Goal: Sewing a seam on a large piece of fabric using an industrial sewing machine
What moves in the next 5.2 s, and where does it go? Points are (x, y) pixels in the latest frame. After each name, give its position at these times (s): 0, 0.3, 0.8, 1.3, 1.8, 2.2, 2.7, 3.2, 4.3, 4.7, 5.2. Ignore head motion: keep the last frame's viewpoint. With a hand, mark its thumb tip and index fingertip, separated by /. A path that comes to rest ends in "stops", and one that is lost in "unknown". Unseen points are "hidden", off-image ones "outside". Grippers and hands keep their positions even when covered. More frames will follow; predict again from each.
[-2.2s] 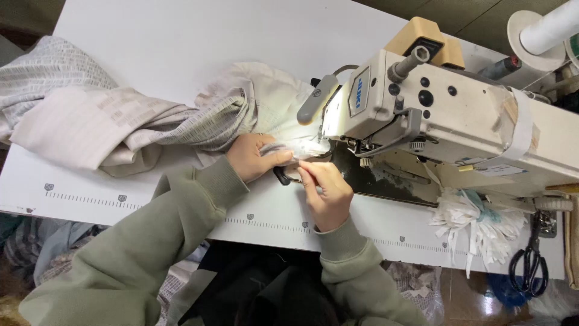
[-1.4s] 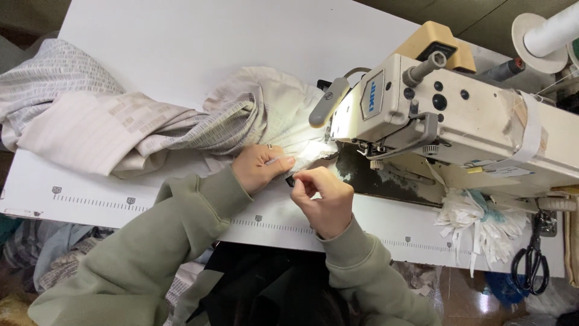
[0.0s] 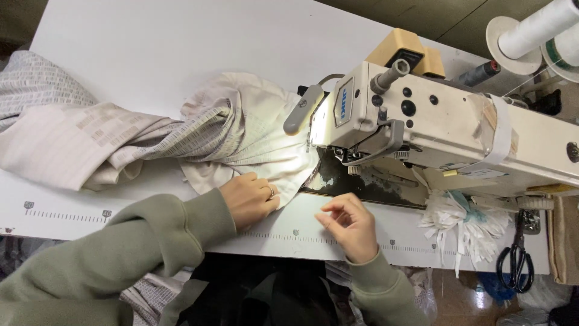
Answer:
large pale pink and gray patterned fabric: (176, 140) (185, 135) (196, 131) (197, 130) (200, 126) (198, 124) (202, 125) (197, 129) (192, 147) (195, 144) (192, 135)
left hand: (275, 205)/(268, 203) (303, 184)/(301, 177) (311, 178)/(309, 156) (310, 146)/(304, 150) (310, 166)/(307, 155) (308, 163)/(304, 162) (306, 176)/(307, 169) (308, 172)/(312, 159) (290, 216)/(292, 192) (304, 183)/(313, 176) (290, 161)/(284, 166)
right hand: (318, 214)/(323, 209) (320, 182)/(314, 177) (313, 181)/(310, 174) (314, 185)/(314, 181) (317, 186)/(315, 182) (316, 185)/(319, 185) (319, 184)/(314, 176) (323, 175)/(316, 169) (302, 199)/(309, 195) (299, 203)/(307, 190) (293, 186)/(294, 189)

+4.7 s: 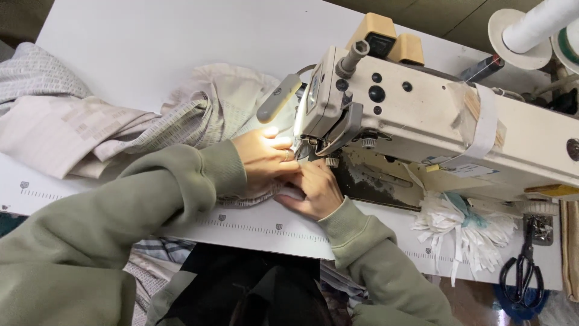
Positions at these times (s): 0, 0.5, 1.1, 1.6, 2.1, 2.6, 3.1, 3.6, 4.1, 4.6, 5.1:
large pale pink and gray patterned fabric: (169, 129) (171, 123) (175, 115) (176, 109) (178, 106) (179, 105) stops
left hand: (282, 175)/(291, 168) (271, 153)/(266, 158) (272, 166)/(265, 169) (276, 145)/(277, 139) (281, 165)/(282, 145) (280, 154)/(276, 157) (292, 164)/(287, 164) (292, 168)/(288, 165) (293, 162)/(295, 156) (286, 152)/(288, 143) (292, 151)/(289, 151)
right hand: (274, 194)/(284, 182) (274, 178)/(274, 181) (261, 185)/(270, 189) (282, 199)/(286, 172) (251, 210)/(261, 190) (277, 204)/(275, 189) (279, 204)/(281, 193) (303, 165)/(299, 154) (304, 160)/(300, 150) (310, 162)/(307, 153) (287, 189)/(291, 178)

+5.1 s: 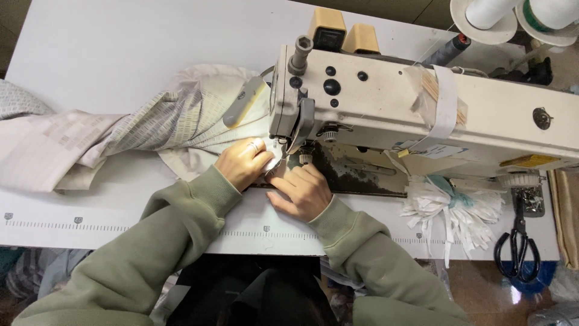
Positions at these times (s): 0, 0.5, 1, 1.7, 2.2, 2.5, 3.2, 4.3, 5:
large pale pink and gray patterned fabric: (152, 123) (152, 126) (150, 123) (146, 155) (148, 162) (148, 165) (143, 162) stops
left hand: (270, 155)/(268, 155) (273, 169)/(268, 169) (248, 189)/(250, 174) (252, 208)/(250, 194) (250, 211)/(252, 202) (250, 212)/(249, 204) (241, 219)/(232, 205) (243, 217)/(240, 199) (243, 213)/(241, 199)
right hand: (268, 193)/(270, 182) (270, 190)/(273, 181) (276, 182)/(274, 167) (260, 201)/(270, 194) (259, 185)/(257, 183) (251, 191)/(254, 186) (248, 185)/(248, 184) (254, 194)/(258, 190) (259, 190)/(254, 189)

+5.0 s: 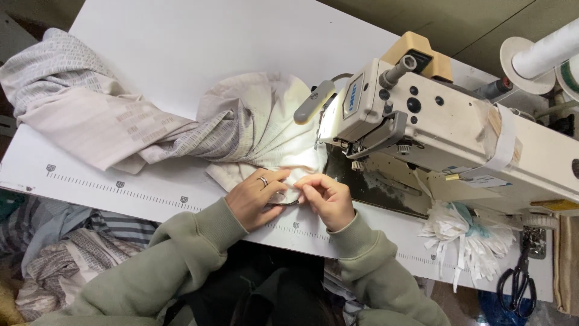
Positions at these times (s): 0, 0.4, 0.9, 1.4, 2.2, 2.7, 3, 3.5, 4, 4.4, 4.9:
large pale pink and gray patterned fabric: (199, 138) (202, 137) (197, 132) (201, 127) (211, 122) (217, 122) (220, 119) (223, 118) (215, 117) (213, 121) (216, 113)
left hand: (283, 205)/(285, 191) (281, 207)/(287, 186) (278, 144)/(279, 152) (288, 179)/(286, 181) (313, 161)/(312, 148) (311, 164)/(319, 154) (315, 158)/(320, 152) (319, 168)/(319, 162) (318, 169)/(314, 163) (320, 161)/(319, 151) (297, 168)/(287, 170)
right hand: (303, 186)/(298, 184) (281, 227)/(275, 229) (320, 189)/(327, 180) (309, 179)/(309, 174) (315, 188)/(316, 177) (317, 189)/(319, 178) (322, 186)/(321, 174) (328, 181)/(327, 170) (328, 168)/(326, 158) (331, 162)/(329, 150) (314, 176)/(314, 166)

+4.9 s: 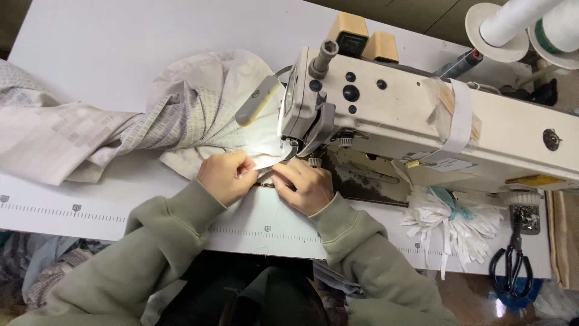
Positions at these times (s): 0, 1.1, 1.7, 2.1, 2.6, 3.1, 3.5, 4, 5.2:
large pale pink and gray patterned fabric: (156, 125) (154, 118) (151, 109) (152, 103) (150, 115) (143, 131) (152, 131) (159, 127) (151, 131)
left hand: (256, 171)/(247, 174) (263, 154)/(259, 155) (263, 152)/(246, 158) (234, 123)/(233, 132) (205, 169)/(212, 169) (256, 212)/(263, 188) (274, 159)/(274, 147) (279, 157)/(271, 161) (270, 155)/(270, 151)
right hand: (271, 178)/(270, 167) (269, 174)/(269, 172) (250, 174)/(264, 180) (274, 191)/(281, 196) (226, 204)/(241, 180) (256, 198)/(269, 191) (265, 209)/(264, 188) (271, 209)/(268, 192) (297, 159)/(289, 150)

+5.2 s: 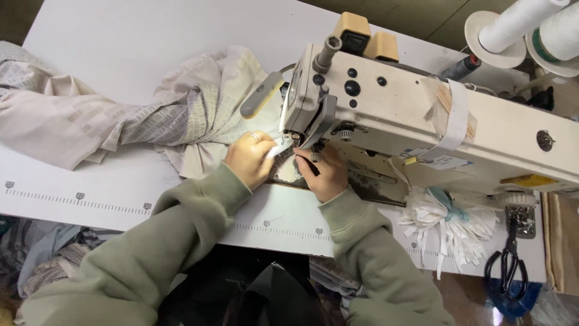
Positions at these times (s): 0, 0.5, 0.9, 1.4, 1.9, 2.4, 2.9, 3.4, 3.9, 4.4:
left hand: (273, 151)/(273, 147) (267, 148)/(269, 144) (265, 148)/(268, 145) (265, 147)/(268, 142) (266, 148)/(269, 143) (267, 146)/(270, 142) (249, 154)/(244, 162) (217, 171)/(214, 175) (236, 155)/(230, 152) (232, 146)/(237, 147)
right hand: (299, 155)/(292, 146) (276, 152)/(276, 152) (260, 175)/(265, 175) (300, 152)/(295, 167) (276, 158)/(280, 158) (277, 169)/(275, 174) (289, 163)/(290, 170) (262, 197)/(267, 194) (246, 160)/(257, 146) (242, 154)/(245, 156)

